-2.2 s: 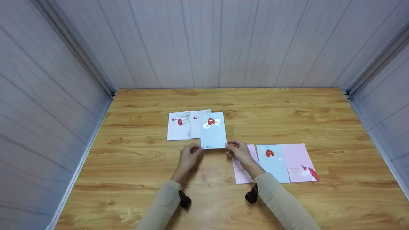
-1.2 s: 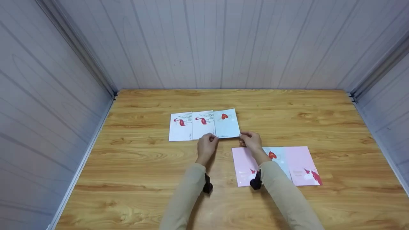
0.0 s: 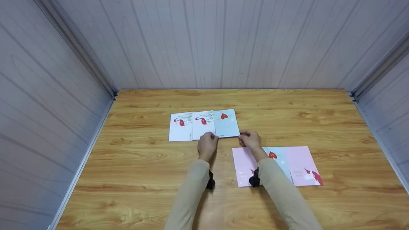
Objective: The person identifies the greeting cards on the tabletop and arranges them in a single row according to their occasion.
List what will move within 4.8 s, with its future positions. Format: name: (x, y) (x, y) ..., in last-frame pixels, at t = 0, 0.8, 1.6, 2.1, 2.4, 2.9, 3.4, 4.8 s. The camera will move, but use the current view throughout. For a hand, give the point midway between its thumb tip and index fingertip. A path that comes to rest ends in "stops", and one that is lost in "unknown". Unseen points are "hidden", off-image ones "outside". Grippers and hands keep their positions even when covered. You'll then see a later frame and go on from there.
left hand: (215, 137) (214, 138) (212, 140) (212, 140) (211, 139) (218, 138) (233, 145) (259, 155)
right hand: (237, 134) (236, 135) (235, 136) (235, 135) (240, 133) (250, 131) (264, 136) (283, 147)

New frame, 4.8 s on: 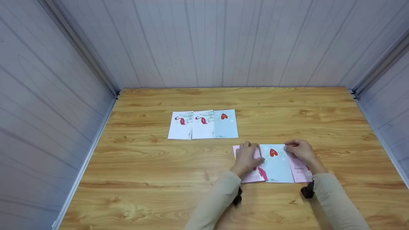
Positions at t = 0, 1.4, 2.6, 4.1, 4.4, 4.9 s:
light blue card with red heart: (276, 163) (279, 157) (273, 145) (253, 124) (251, 122) (249, 123)
left hand: (260, 152) (263, 162) (260, 155) (242, 136) (239, 135) (238, 134)
right hand: (283, 144) (289, 137) (282, 145) (266, 134) (263, 133) (260, 133)

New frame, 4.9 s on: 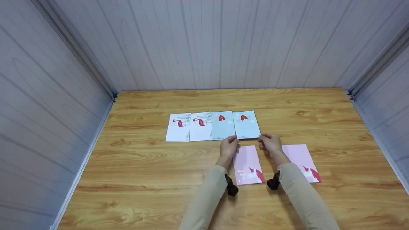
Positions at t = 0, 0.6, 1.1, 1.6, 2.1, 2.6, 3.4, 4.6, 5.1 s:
left hand: (235, 136) (235, 136) (234, 137) (231, 139) (233, 150) (232, 150) (232, 148) (234, 173) (235, 174)
right hand: (258, 134) (257, 134) (257, 135) (255, 138) (254, 144) (254, 146) (255, 145) (259, 141) (259, 141)

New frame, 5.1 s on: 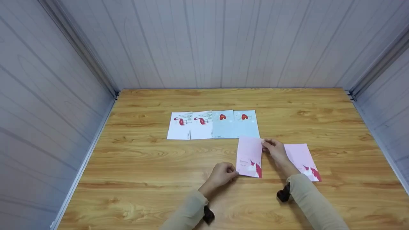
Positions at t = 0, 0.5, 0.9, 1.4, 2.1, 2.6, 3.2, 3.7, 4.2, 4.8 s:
pink unicorn card: (249, 157) (250, 144) (258, 134) (270, 126) stops
left hand: (235, 173) (238, 162) (248, 150) (256, 139) (263, 138) (262, 137) (261, 138) (261, 140) (260, 145) (261, 150)
right hand: (260, 140) (259, 148) (269, 144) (278, 136) (281, 132) (280, 132) (280, 133) (281, 133) (284, 132) (298, 139)

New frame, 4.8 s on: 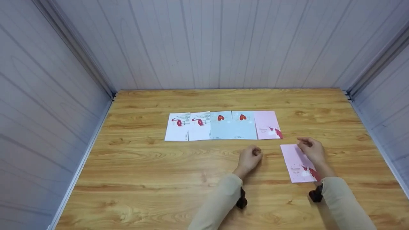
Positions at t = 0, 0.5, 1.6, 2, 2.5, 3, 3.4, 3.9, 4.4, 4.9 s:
pink unicorn card: (299, 163) (299, 163) (302, 166) (301, 168) (301, 167) (300, 162) (298, 153) (300, 151) (302, 148) (296, 138)
left hand: (259, 151) (263, 154) (280, 158) (280, 158) (281, 157) (279, 155) (281, 164) (280, 166) (279, 165) (280, 156)
right hand: (296, 140) (303, 145) (301, 147) (299, 148) (299, 149) (302, 144) (310, 138) (313, 136) (313, 134) (302, 147)

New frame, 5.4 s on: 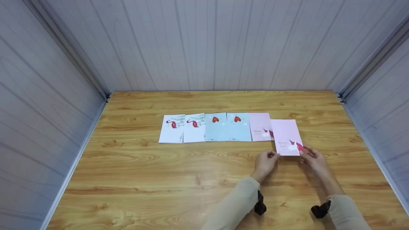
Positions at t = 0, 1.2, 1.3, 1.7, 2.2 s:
pink unicorn card: (288, 137) (288, 129) (287, 128) (286, 126) (285, 126)
left hand: (277, 154) (279, 142) (279, 142) (278, 140) (276, 139)
right hand: (298, 148) (300, 136) stops

